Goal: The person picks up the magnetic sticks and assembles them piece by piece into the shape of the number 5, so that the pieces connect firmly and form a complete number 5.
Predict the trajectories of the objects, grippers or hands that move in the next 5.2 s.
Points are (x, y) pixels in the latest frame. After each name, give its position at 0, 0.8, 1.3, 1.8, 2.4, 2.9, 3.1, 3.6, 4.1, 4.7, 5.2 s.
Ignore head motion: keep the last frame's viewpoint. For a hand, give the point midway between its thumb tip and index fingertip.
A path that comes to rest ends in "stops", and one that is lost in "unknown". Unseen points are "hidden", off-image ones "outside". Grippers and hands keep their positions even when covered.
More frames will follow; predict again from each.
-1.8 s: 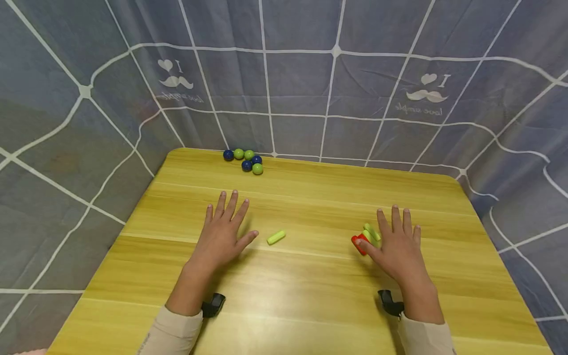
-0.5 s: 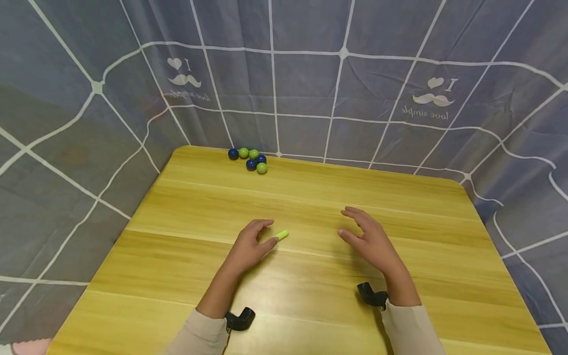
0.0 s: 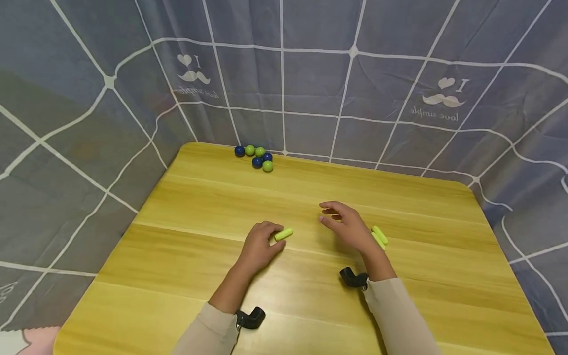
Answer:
green magnetic ball: (267, 167) (267, 167) (267, 167) (267, 167) (266, 168) (266, 169) (268, 171) (279, 182) (286, 193) (297, 215) (304, 228)
right hand: (317, 212) (302, 197) (291, 183) (277, 172) (265, 167) (263, 168) (263, 170) (272, 180) (281, 191) (292, 214) (300, 228)

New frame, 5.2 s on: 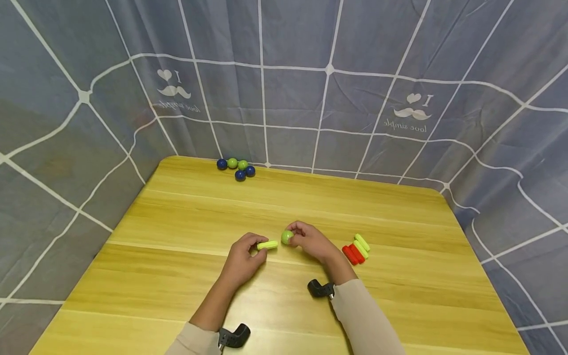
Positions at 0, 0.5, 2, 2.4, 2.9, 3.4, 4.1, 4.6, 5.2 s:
left hand: (265, 247) (268, 249) (269, 245) (268, 247) (258, 238) (241, 209) (230, 180) (234, 177) (237, 174)

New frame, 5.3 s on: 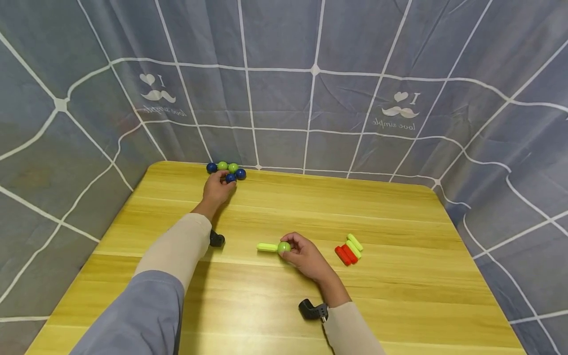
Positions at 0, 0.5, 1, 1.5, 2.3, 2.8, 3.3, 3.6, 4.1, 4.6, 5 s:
blue magnetic ball: (231, 177) (230, 184) (230, 199) (233, 217) (246, 244) (247, 247) (248, 248) (248, 249) (249, 246) stops
left hand: (228, 178) (228, 184) (226, 196) (230, 216) (245, 244) (247, 247) (247, 248) (248, 248) (248, 246) stops
right hand: (278, 249) (277, 249) (277, 250) (276, 250) (276, 250) (276, 250) (275, 250) (276, 248) (281, 245) (299, 235) (328, 246)

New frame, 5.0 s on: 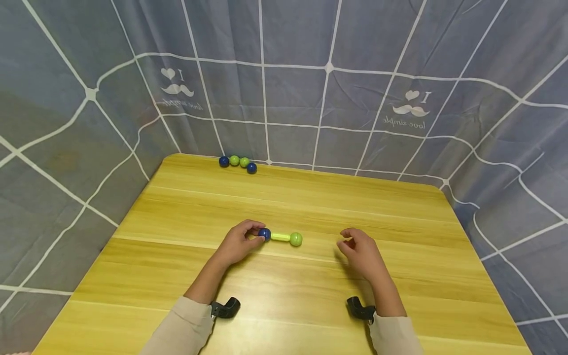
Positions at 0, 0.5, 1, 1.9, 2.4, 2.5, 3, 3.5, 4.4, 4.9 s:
yellow-green magnetic stick: (280, 237) (282, 236) (283, 234) (293, 228) stops
green magnetic ball: (296, 240) (297, 238) (299, 236) (308, 230) stops
blue magnetic ball: (264, 234) (266, 233) (267, 232) (278, 226) stops
red magnetic stick: (349, 249) (348, 249) (347, 249) (337, 253) (318, 244) (313, 242) (287, 241) (281, 242) stops
left hand: (261, 234) (262, 234) (264, 232) (275, 227) stops
right hand: (336, 239) (342, 250) (341, 251) (333, 255) (315, 245) (310, 243) (285, 239) (279, 240) stops

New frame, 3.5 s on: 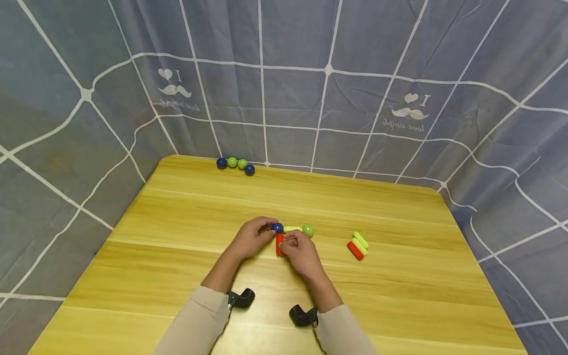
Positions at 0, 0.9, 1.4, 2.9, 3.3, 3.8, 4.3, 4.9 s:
right hand: (278, 243) (276, 245) (276, 246) (274, 247) (273, 247) (275, 247) (297, 229) (288, 235)

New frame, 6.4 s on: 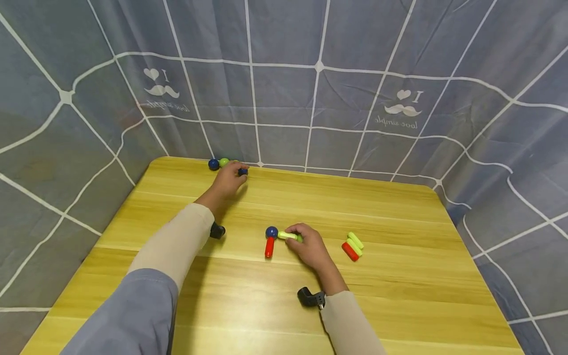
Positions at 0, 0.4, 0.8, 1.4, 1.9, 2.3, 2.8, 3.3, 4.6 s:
blue magnetic ball: (243, 172) (243, 172) (243, 177) (242, 183) (239, 194) (242, 208) (243, 225) (254, 245) (263, 265)
left hand: (243, 172) (243, 170) (242, 175) (241, 182) (236, 192) (239, 209) (243, 225) (251, 246) (260, 268)

